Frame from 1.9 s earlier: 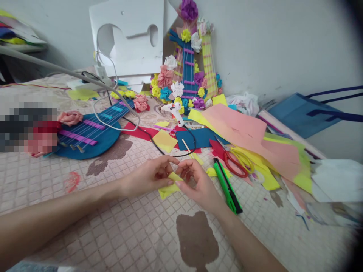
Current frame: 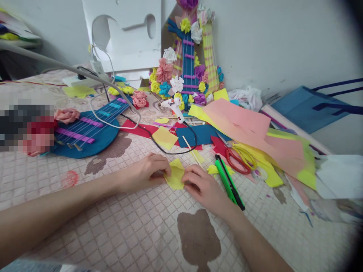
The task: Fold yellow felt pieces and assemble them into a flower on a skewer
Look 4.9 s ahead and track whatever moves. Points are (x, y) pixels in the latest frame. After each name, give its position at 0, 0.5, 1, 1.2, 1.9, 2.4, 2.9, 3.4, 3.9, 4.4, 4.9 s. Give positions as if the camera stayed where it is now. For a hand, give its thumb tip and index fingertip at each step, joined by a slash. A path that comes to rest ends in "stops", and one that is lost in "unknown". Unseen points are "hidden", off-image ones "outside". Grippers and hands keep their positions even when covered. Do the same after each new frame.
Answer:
right hand: (187, 185)/(182, 186) (186, 180)/(183, 184) (186, 181)/(184, 183) (186, 179)/(183, 181) (186, 179)/(183, 180) (185, 178)/(184, 180) (185, 178)/(184, 179) (185, 181)/(184, 183) (184, 178)/(183, 181) stops

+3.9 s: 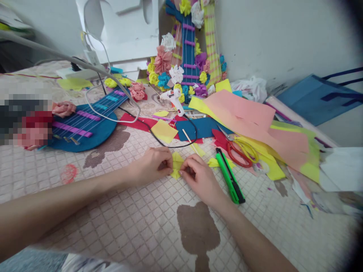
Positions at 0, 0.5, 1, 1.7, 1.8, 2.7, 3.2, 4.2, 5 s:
left hand: (168, 169)/(168, 171) (168, 167)/(168, 171) (169, 168)/(167, 170) (168, 167)/(167, 170) (167, 167)/(168, 171) (171, 183)/(171, 172) (163, 165)/(170, 162) (174, 175)/(175, 167) (174, 158)/(171, 157)
right hand: (184, 172)/(183, 174) (183, 171)/(182, 174) (184, 171)/(182, 173) (183, 171)/(182, 172) (183, 171)/(181, 171) (180, 176)/(179, 174) (178, 175)/(181, 173) (192, 166)/(187, 165) (190, 162)/(187, 159)

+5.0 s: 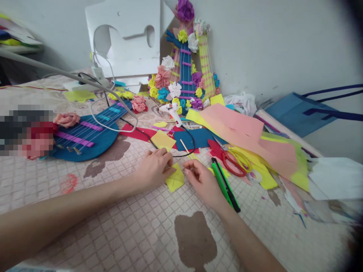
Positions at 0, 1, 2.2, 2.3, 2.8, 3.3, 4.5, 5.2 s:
left hand: (172, 168)/(169, 167) (173, 180)/(174, 165) (165, 178)/(168, 180) (165, 177)/(166, 180) (165, 177)/(165, 180) (163, 176)/(163, 181) stops
right hand: (187, 171)/(184, 168) (188, 170)/(191, 164) (185, 181)/(181, 183) (185, 181)/(181, 183) (183, 181)/(183, 183) stops

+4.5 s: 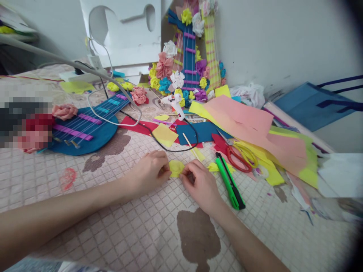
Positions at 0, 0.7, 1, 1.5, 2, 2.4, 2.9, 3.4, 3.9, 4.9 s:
yellow felt piece: (176, 168) (176, 169) (177, 169) (176, 168) (175, 169) (175, 171) (181, 160) (178, 170) stops
left hand: (165, 170)/(165, 175) (164, 171)/(166, 175) (165, 171)/(171, 173) (166, 172)/(168, 172) (167, 163)/(168, 158) (168, 165)/(171, 164) (177, 166)/(174, 166) (176, 165)/(170, 167) (172, 165)/(170, 159) (165, 172)/(167, 176)
right hand: (185, 175)/(186, 178) (184, 174)/(185, 178) (185, 175)/(182, 174) (183, 175)/(182, 173) (191, 167)/(189, 167) (187, 170)/(188, 170) (184, 164)/(188, 168) (185, 172)/(181, 169) (188, 168)/(185, 165) (186, 177)/(183, 179)

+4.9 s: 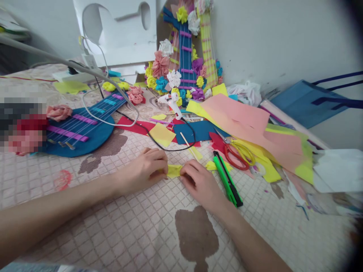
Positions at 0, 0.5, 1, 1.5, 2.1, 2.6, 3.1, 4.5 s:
left hand: (162, 172)/(165, 176) (164, 171)/(163, 174) (165, 171)/(162, 174) (161, 171)/(161, 175) (161, 171)/(161, 174) (162, 171)/(168, 171) (165, 167)/(168, 171) (165, 175)/(171, 169)

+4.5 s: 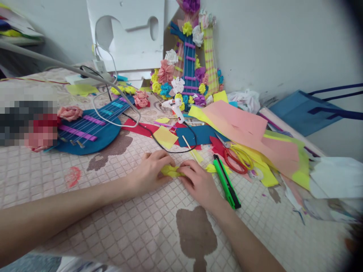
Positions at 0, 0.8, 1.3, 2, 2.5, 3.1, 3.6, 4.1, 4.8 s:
left hand: (168, 176)/(173, 169) (168, 172)/(169, 173) (165, 164)/(166, 168) (165, 164)/(167, 166) (171, 169)/(171, 163) (166, 177)/(164, 177) (164, 170)/(163, 174) (163, 170)/(163, 173) (170, 169)/(168, 172)
right hand: (182, 176)/(177, 175) (182, 174)/(178, 175) (184, 168)/(184, 171) (184, 167)/(182, 168) (184, 167)/(184, 171) (180, 178)/(179, 181) (180, 177)/(180, 179) (181, 176)/(180, 178) (181, 174)/(181, 172)

